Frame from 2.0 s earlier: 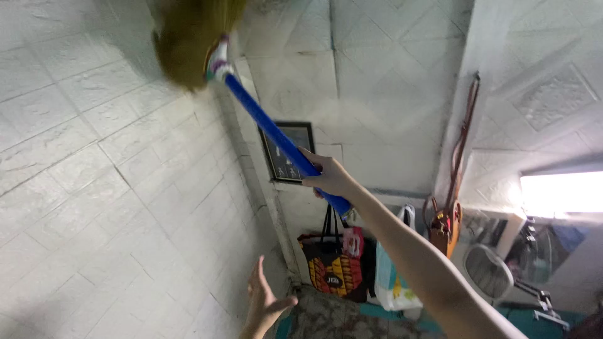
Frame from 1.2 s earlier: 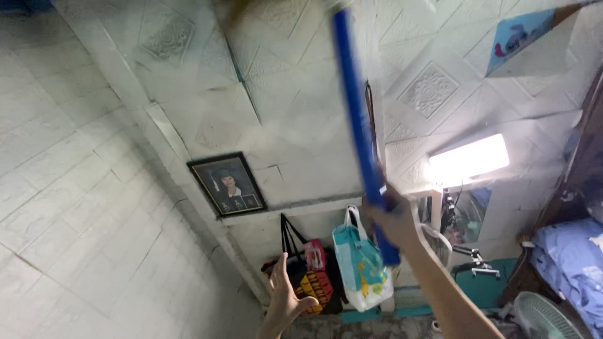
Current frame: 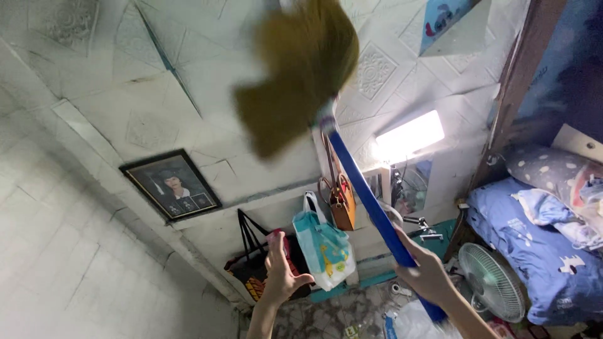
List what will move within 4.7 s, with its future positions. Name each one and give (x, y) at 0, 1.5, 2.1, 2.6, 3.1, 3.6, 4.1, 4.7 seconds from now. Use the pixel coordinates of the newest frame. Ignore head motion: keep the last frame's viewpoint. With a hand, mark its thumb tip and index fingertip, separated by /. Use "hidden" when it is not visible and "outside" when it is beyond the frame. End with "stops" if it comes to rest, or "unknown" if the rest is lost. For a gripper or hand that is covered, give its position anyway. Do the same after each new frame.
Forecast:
grass broom with blue handle: (341, 153) (272, 167) (322, 247) (438, 125) (446, 27) (456, 90) (377, 137) (462, 99)
left hand: (313, 279)/(279, 234) (299, 275)/(268, 233) (294, 292)/(261, 246) (328, 281)/(298, 227) (326, 254)/(291, 199) (328, 254)/(298, 206) (337, 252)/(308, 202) (380, 250)/(360, 195)
right hand: (393, 264)/(396, 221) (367, 287)/(365, 253) (382, 334)/(370, 291) (499, 319)/(477, 273) (432, 141)/(425, 159) (487, 209)/(466, 214) (431, 223)/(424, 218) (515, 219)/(488, 212)

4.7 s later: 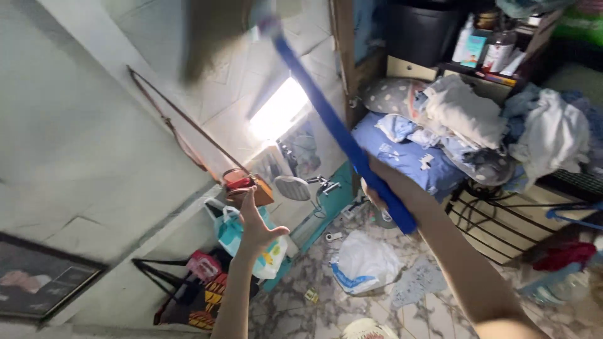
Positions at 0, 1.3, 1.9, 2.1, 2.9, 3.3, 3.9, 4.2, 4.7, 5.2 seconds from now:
grass broom with blue handle: (294, 66) outside outside outside (352, 14) (340, 136) (340, 130) (356, 149) (356, 138) (323, 183)
left hand: (289, 231)/(250, 188) (275, 250)/(232, 211) (252, 270)/(207, 237) (255, 267)/(207, 237) (278, 277)/(234, 240) (272, 282)/(232, 245) (278, 294)/(238, 256) (285, 292)/(244, 253) (298, 283)/(261, 245) (276, 291)/(230, 259)
right hand: (372, 158)/(354, 159) (345, 72)/(339, 92) outside/(402, 20) outside/(374, 5) (372, 71)/(380, 37) (375, 174)/(375, 158) (374, 180)/(369, 183) (390, 208)/(385, 200) (386, 201)/(382, 204) (375, 237)/(368, 252)

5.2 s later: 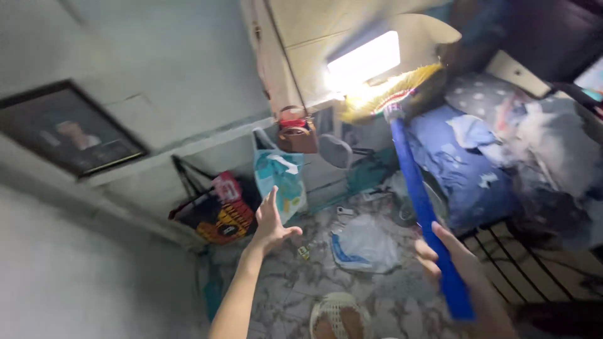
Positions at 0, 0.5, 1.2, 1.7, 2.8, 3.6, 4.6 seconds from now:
grass broom with blue handle: (403, 151) (327, 183) (233, 179) (270, 151) (243, 253) (220, 272) (145, 181)
left hand: (304, 234)/(272, 187) (294, 235)/(258, 191) (256, 280)/(212, 249) (275, 265)/(231, 232) (253, 301)/(205, 273) outside/(172, 327) outside
right hand: (436, 225)/(421, 237) (510, 270)/(480, 232) (310, 232)/(290, 198) (369, 235)/(357, 192) (350, 295)/(317, 256) (339, 298)/(303, 264) (234, 219)/(221, 194)

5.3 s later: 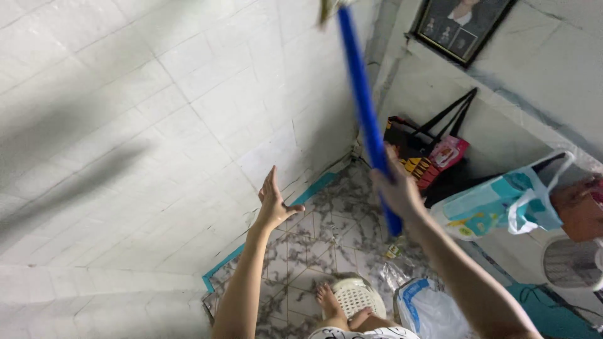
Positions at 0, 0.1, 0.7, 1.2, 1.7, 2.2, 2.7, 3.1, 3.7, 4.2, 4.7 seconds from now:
grass broom with blue handle: (351, 47) (319, 86) (360, 99) (250, 228) (320, 164) (331, 98) (186, 282) outside (175, 315) outside outside
left hand: (306, 212)/(273, 167) (297, 213)/(263, 170) (271, 240)/(225, 210) (246, 296)/(190, 283) (274, 255)/(229, 228) (288, 240)/(243, 216) (249, 333)/outside outside outside outside outside
right hand: (373, 174)/(383, 147) (352, 178)/(359, 156) (368, 154)/(370, 139) (278, 242)/(270, 236) (329, 179)/(328, 181) (335, 150)/(340, 144) (260, 282)/(240, 263) (121, 293)/(90, 267) (213, 302)/(208, 289) (91, 316)/(68, 292) outside

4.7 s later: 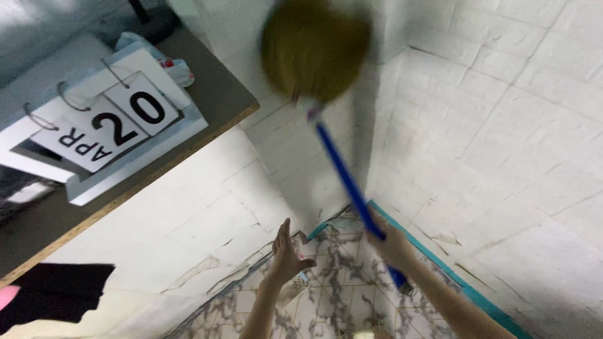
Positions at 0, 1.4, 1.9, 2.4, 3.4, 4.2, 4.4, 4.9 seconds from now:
grass broom with blue handle: (328, 143) (309, 206) (329, 231) (290, 264) (174, 334) (172, 315) (175, 314) (197, 336)
white flip calendar showing APR 20: (108, 127) (108, 127) (108, 127) (108, 127) (106, 119) (126, 198) (182, 250) (205, 240)
left hand: (320, 266)/(288, 220) (300, 271)/(255, 231) (279, 286)/(223, 248) (291, 302)/(255, 241) (165, 276)/(159, 294) (131, 266)/(102, 250) (138, 277)/(109, 261) (169, 300)/(147, 273)
right hand: (366, 236)/(373, 208) (359, 240)/(360, 234) (335, 223)/(328, 226) (282, 229)/(271, 251) (179, 133)/(164, 52) (193, 228)/(190, 142) (231, 245)/(224, 174) (251, 253)/(245, 203)

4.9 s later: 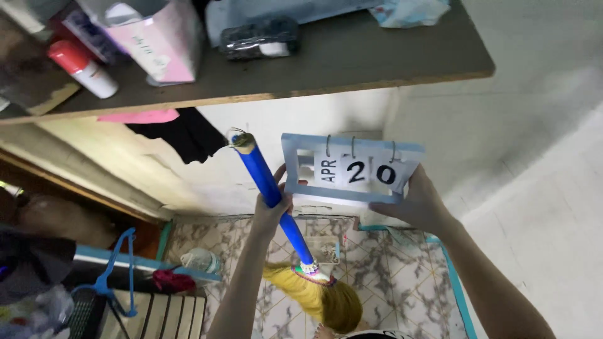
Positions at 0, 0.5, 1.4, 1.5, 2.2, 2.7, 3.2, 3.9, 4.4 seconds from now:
grass broom with blue handle: (293, 234) (254, 266) (263, 259) (260, 256) (287, 243) (291, 243) (300, 247) (271, 263) outside
white flip calendar showing APR 20: (351, 170) (285, 197) (268, 191) (271, 191) (295, 179) (315, 185) (325, 192) (316, 192) (238, 236)
crumpled light blue and red plastic wrapper: (410, 11) (410, 11) (402, 16) (418, 2) (572, 60) hidden hidden (402, 298) hidden
left hand: (292, 195)/(285, 165) (246, 228)/(230, 211) (234, 224)/(220, 209) (238, 221)/(222, 206) (263, 203)/(250, 188) (278, 197)/(267, 183) (287, 202)/(277, 187) (265, 226)/(254, 216) (202, 331)/(196, 328)
right hand: (374, 205)/(393, 163) (314, 220)/(315, 157) (407, 29)/(411, 2) outside outside/(600, 100) (450, 208)/(482, 196) (363, 204)/(353, 198) (350, 206)/(341, 209) (271, 231)/(271, 236)

